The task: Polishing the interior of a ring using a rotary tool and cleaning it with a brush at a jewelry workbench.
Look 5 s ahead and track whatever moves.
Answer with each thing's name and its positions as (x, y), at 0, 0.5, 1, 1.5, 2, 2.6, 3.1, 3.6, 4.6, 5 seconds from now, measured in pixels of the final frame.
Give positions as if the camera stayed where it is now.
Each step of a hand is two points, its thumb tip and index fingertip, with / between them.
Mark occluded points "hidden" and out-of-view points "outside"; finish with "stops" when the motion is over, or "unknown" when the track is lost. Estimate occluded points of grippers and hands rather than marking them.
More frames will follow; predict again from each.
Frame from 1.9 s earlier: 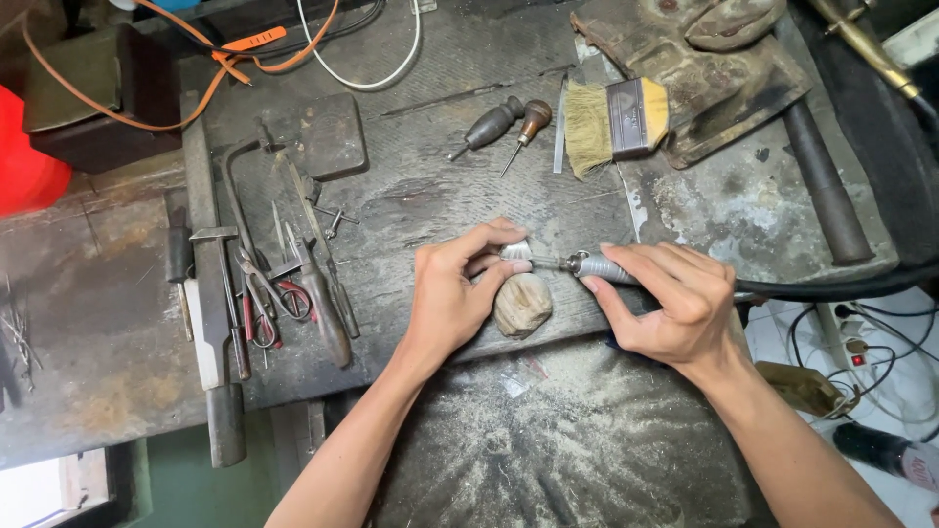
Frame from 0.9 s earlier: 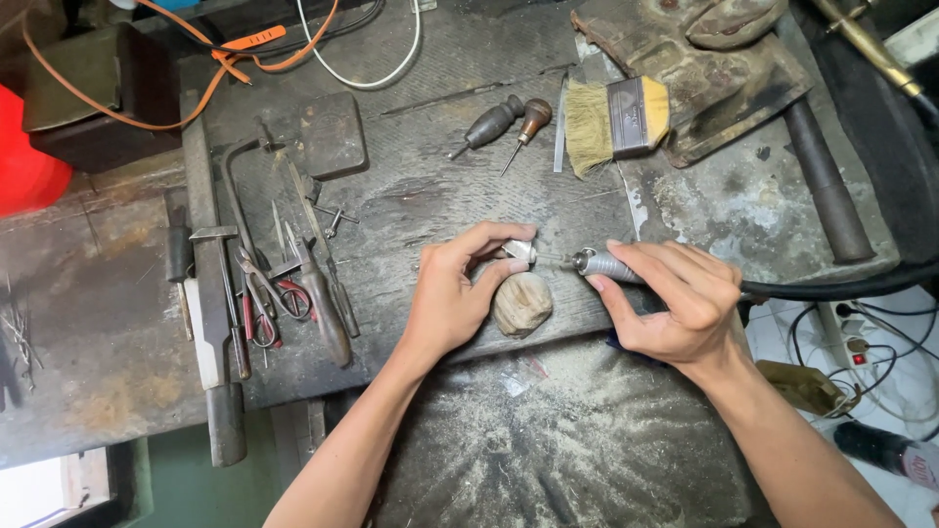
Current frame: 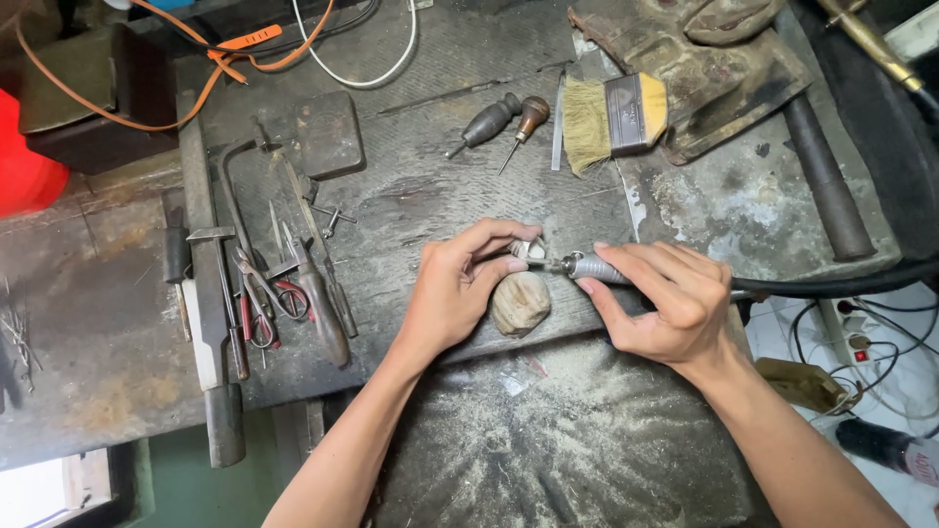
left hand: (525, 260)/(535, 232) (525, 259)/(536, 234) (523, 259)/(535, 235) (523, 256)/(528, 229) (526, 258)/(517, 225) (524, 259)/(518, 227) (524, 260)/(518, 226) (520, 260)/(506, 206) (522, 259)/(519, 219) (527, 259)/(524, 217)
right hand: (585, 271)/(596, 252) (584, 269)/(595, 250) (585, 266)/(595, 247) (591, 263)/(602, 244) (584, 259)/(597, 239) (578, 269)/(586, 246) (574, 270)/(582, 247) (590, 258)/(605, 237) (587, 258)/(596, 237) (579, 257)/(586, 234)

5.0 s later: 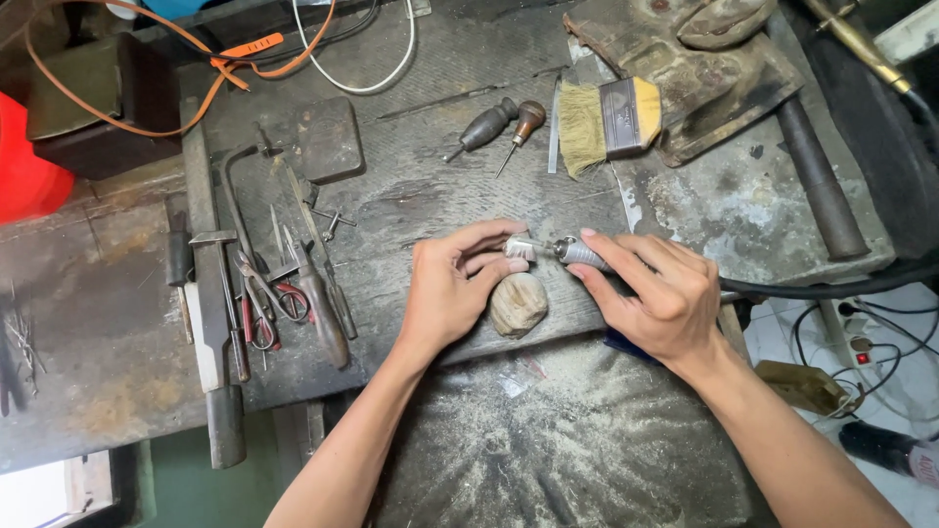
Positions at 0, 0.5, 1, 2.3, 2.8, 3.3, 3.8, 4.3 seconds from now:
rotary tool handpiece: (588, 257) (588, 261) (589, 261) (602, 253) stops
left hand: (527, 263)/(523, 221) (527, 261)/(526, 224) (527, 262)/(528, 225) (524, 260)/(521, 218) (523, 263)/(511, 221) (518, 261)/(494, 229) (517, 258)/(507, 248) (516, 259)/(513, 219)
right hand: (578, 260)/(584, 237) (577, 265)/(583, 243) (577, 265)/(583, 243) (589, 255)/(601, 233) stops

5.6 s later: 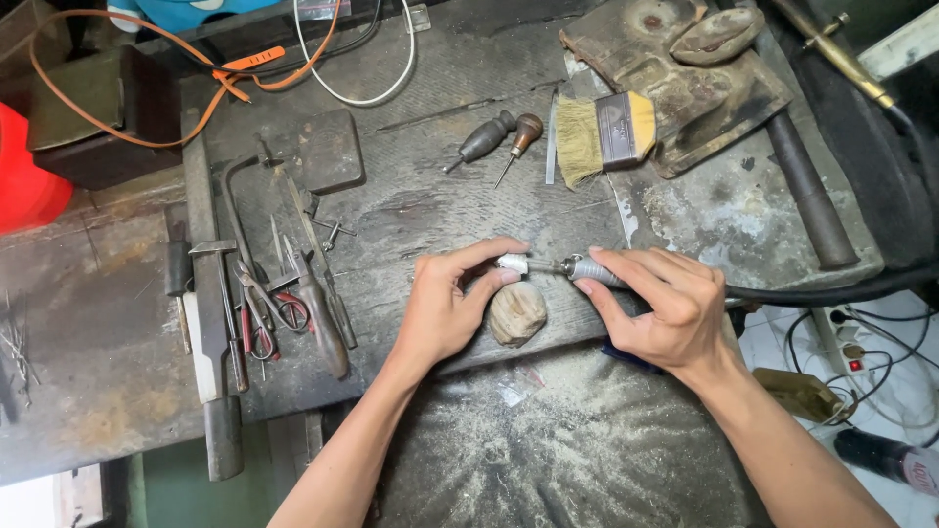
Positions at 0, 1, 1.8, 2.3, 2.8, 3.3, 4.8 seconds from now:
left hand: (518, 270)/(527, 244) (518, 271)/(525, 243) (517, 271)/(522, 245) (513, 275)/(504, 251) (515, 277)/(506, 252) (517, 276)/(513, 242) (515, 273)/(514, 234)

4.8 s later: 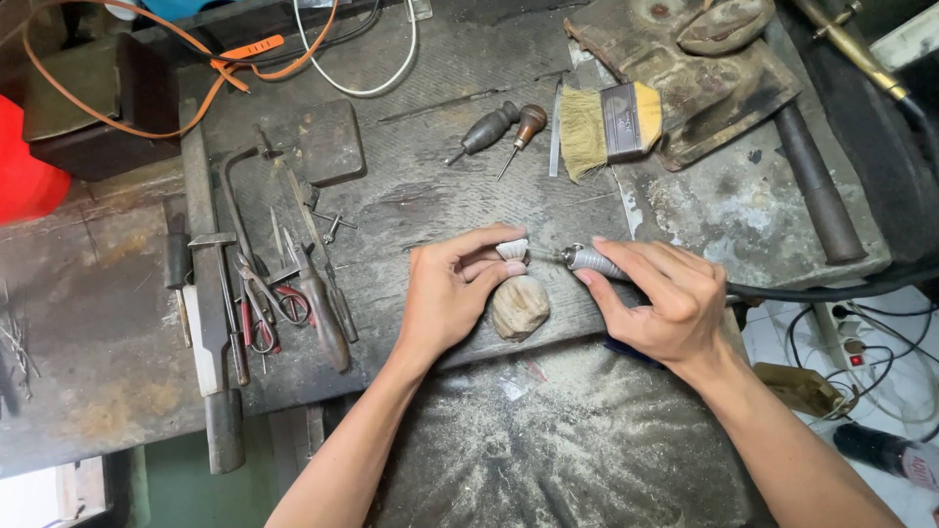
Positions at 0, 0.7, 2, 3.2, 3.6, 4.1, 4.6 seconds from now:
left hand: (518, 267)/(517, 228) (520, 267)/(520, 229) (517, 268)/(518, 228) (520, 268)/(532, 247) stops

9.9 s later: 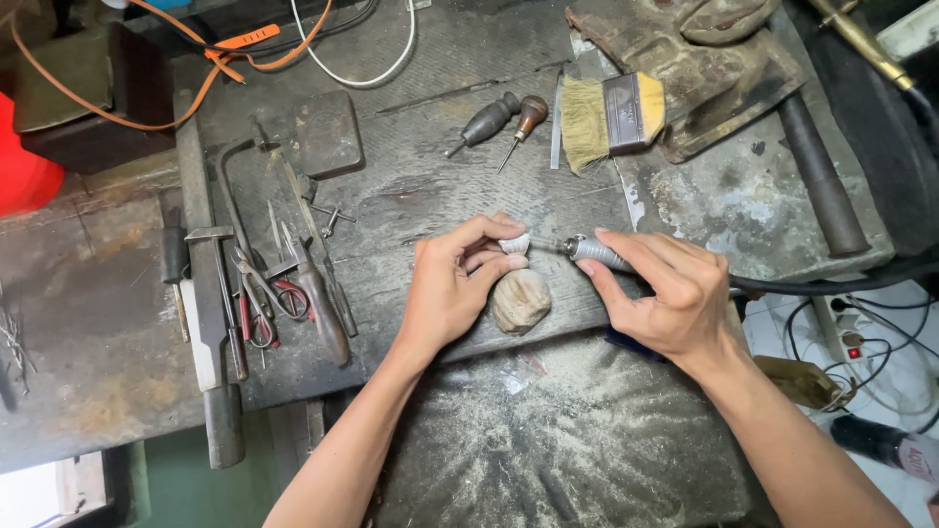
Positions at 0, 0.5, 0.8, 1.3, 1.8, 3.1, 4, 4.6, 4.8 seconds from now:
silver ring with green stone: (515, 243) (513, 243) (513, 243) (504, 238) (502, 251) (468, 269) (476, 264) (478, 288) (466, 253)
rotary tool handpiece: (600, 254) (599, 254) (605, 256) (606, 237) (564, 251) (564, 251) (564, 251) (564, 251) hidden
wide paintbrush with yellow handle: (618, 113) (618, 113) (618, 113) (618, 113) (618, 113) (531, 244) (503, 281) (513, 262) (548, 225)
left hand: (523, 259)/(521, 231) (521, 260)/(519, 230) (522, 261)/(518, 229) (516, 259)/(506, 212) (522, 271)/(500, 226) (501, 278)/(479, 242) (473, 271)/(471, 235) (494, 282)/(478, 247) (489, 275)/(472, 231)
right hand: (585, 256)/(595, 239) (585, 258)/(596, 241) (586, 259)/(597, 242) (595, 248)/(610, 228) (607, 224)/(621, 201) (551, 243)/(546, 229) (550, 289)/(544, 250) (549, 271)/(546, 242) (578, 236)/(589, 200)

